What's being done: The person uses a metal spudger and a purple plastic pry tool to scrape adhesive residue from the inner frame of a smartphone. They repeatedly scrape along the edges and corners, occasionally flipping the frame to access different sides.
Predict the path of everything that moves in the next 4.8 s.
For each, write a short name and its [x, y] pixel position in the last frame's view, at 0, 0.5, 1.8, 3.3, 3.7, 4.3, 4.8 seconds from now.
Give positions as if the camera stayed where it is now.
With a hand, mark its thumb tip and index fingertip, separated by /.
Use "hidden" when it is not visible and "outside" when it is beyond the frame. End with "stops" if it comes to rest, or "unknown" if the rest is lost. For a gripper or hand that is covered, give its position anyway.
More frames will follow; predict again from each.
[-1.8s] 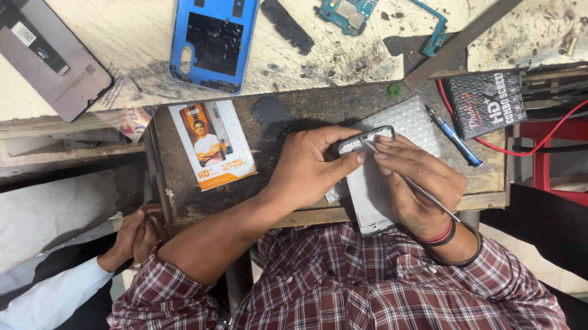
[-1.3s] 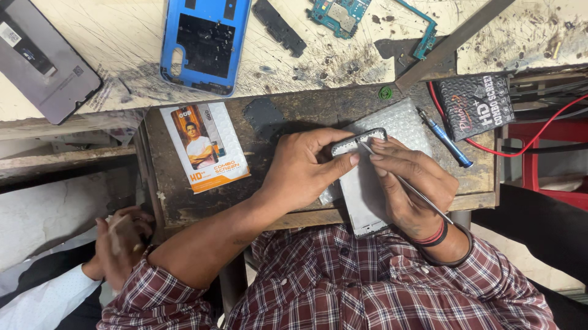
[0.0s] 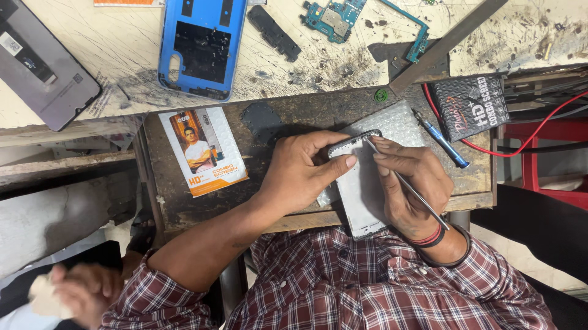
smartphone inner frame: [360, 185] [360, 185] [364, 192] [380, 161] [377, 174] [383, 184] [379, 189]
thin metal tweezers (spudger): [409, 185] [410, 185] [412, 169] hidden hidden hidden hidden
left hand: [354, 160]/[352, 141] [354, 161]/[351, 142] [354, 158]/[354, 139] [325, 126]/[317, 133] [345, 137]/[341, 121] [347, 151]/[345, 143] [350, 152]/[344, 148]
right hand: [380, 162]/[381, 156] [383, 160]/[383, 153] [384, 166]/[385, 158] [387, 163]/[375, 147] [380, 176]/[373, 161] [387, 193]/[377, 171] [383, 199]/[375, 175]

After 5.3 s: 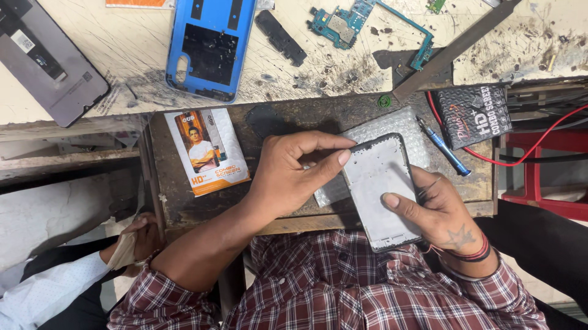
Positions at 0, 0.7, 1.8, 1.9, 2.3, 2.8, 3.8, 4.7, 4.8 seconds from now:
smartphone inner frame: [382, 192] [379, 187] [401, 161] [388, 155] [361, 155] [346, 174] [356, 182] stops
thin metal tweezers (spudger): hidden hidden [406, 217] [390, 210] [574, 173] [505, 160] [415, 142] [431, 158] [427, 157]
left hand: [346, 156]/[350, 145] [351, 159]/[354, 146] [345, 179]/[371, 120] [356, 164]/[367, 119] [326, 140]/[341, 130] [322, 139]/[333, 130] [350, 157]/[354, 153] [355, 165]/[359, 157] [355, 165]/[357, 158]
right hand: [388, 200]/[379, 182] [384, 197]/[377, 174] [402, 178]/[400, 162] [389, 177]/[382, 158] outside [374, 182]/[368, 170] [381, 152]/[370, 150] [383, 166]/[388, 158] [375, 169]/[389, 169]

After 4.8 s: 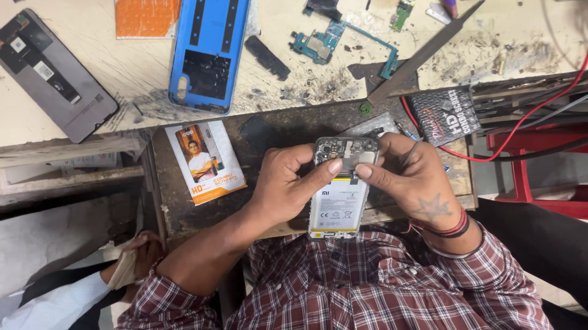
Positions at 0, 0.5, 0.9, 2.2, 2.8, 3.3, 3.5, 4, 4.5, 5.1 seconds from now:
smartphone inner frame: [342, 187] [353, 166] [345, 158] [296, 114] [280, 124] [274, 123] [273, 133] [267, 166] [290, 146] [289, 136]
thin metal tweezers (spudger): [407, 159] [426, 159] [405, 172] [394, 167] stops
purple and pink toothbrush: [449, 5] [449, 5] [449, 5] [449, 5] [449, 5] [449, 5] [449, 5] [449, 5] outside outside
left hand: [339, 165]/[342, 160] [354, 184]/[327, 126] [350, 192]/[337, 123] [247, 118]/[322, 81] [242, 167]/[314, 87] [250, 186]/[310, 98] [248, 192]/[310, 93] [280, 224]/[290, 111] [280, 193]/[313, 100] [267, 161]/[304, 94]
right hand: [359, 171]/[372, 170] [372, 161]/[396, 170] [361, 178]/[367, 163] [422, 164]/[431, 155] [425, 157]/[433, 150] [337, 211]/[324, 188] [347, 196]/[331, 170] [408, 167]/[412, 143] outside outside

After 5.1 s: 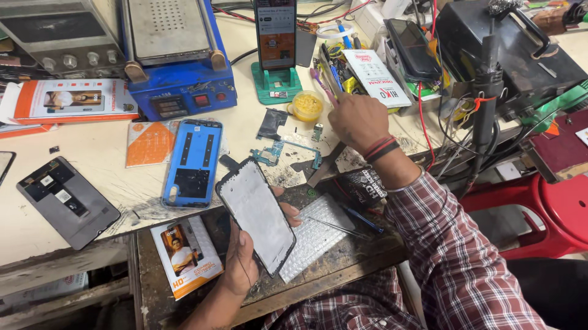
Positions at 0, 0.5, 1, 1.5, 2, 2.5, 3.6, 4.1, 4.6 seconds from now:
smartphone inner frame: [256, 215] [270, 214] [286, 224] [289, 231] [298, 241] [288, 233] [290, 238] [289, 230] [294, 225]
purple and pink toothbrush: [329, 94] [359, 114] [330, 188] [336, 196] [327, 198] [334, 195] [326, 201] [299, 247] [306, 223]
left hand: [242, 233]/[263, 187] [234, 211]/[291, 194] [255, 207]/[304, 207] [265, 218]/[311, 213] [277, 224]/[319, 223] [267, 225]/[306, 214] [269, 229]/[305, 206] [264, 220]/[311, 220] [269, 218]/[306, 207]
right hand: [334, 107]/[338, 106] [383, 131]/[373, 134] [350, 196]/[341, 195] [355, 206]/[350, 189] [353, 206]/[348, 188] [352, 203]/[347, 185] [349, 211]/[342, 196] [340, 237]/[326, 228] [337, 231]/[325, 221]

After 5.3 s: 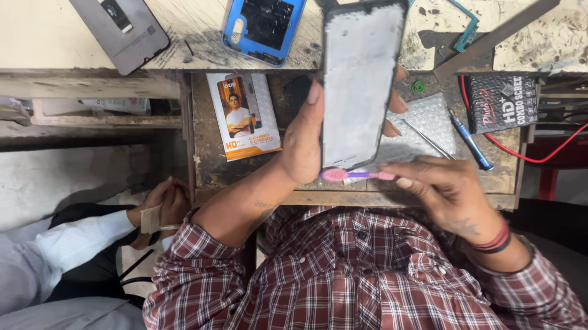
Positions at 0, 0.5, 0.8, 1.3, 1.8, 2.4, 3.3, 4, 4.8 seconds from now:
smartphone inner frame: [360, 87] [346, 86] [332, 85] [327, 83] [342, 83] [330, 83] [338, 78] [339, 81] [352, 86]
thin metal tweezers (spudger): [428, 139] [428, 139] [428, 139] [428, 139] [428, 139] [428, 139] [428, 139] [480, 166] [459, 184]
purple and pink toothbrush: [378, 175] [411, 157] [372, 180] [418, 160] [422, 162] [421, 143] [389, 149] stops
left hand: [314, 84]/[379, 67] [300, 95]/[366, 58] [287, 96]/[364, 56] [280, 102]/[354, 52] [294, 100]/[366, 58] [280, 106]/[369, 68] [296, 93]/[348, 40] [301, 86]/[348, 45] [310, 93]/[357, 61]
right hand: [402, 182]/[388, 170] [426, 167]/[416, 152] [395, 185]/[381, 171] [434, 165]/[432, 149] [439, 166]/[436, 148] [434, 164]/[427, 146] [440, 152]/[451, 143] [437, 156]/[445, 150] [390, 162]/[399, 159]

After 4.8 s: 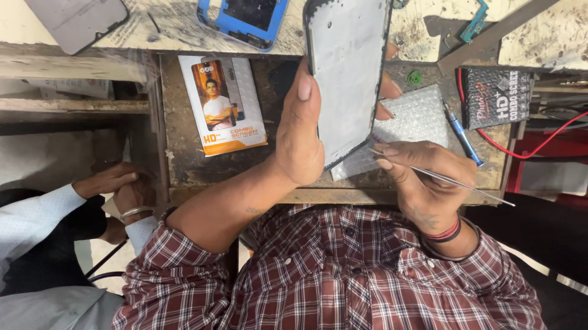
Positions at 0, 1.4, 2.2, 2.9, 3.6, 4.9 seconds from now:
smartphone inner frame: [347, 78] [347, 82] [359, 87] [350, 85] [344, 87] [339, 86]
thin metal tweezers (spudger): [446, 179] [437, 195] [436, 191] [430, 177] [425, 178] [438, 184]
left hand: [301, 85]/[353, 48] [305, 101]/[362, 52] [315, 114]/[365, 60] [313, 117]/[368, 57] [308, 124]/[365, 64] [294, 125]/[364, 63]

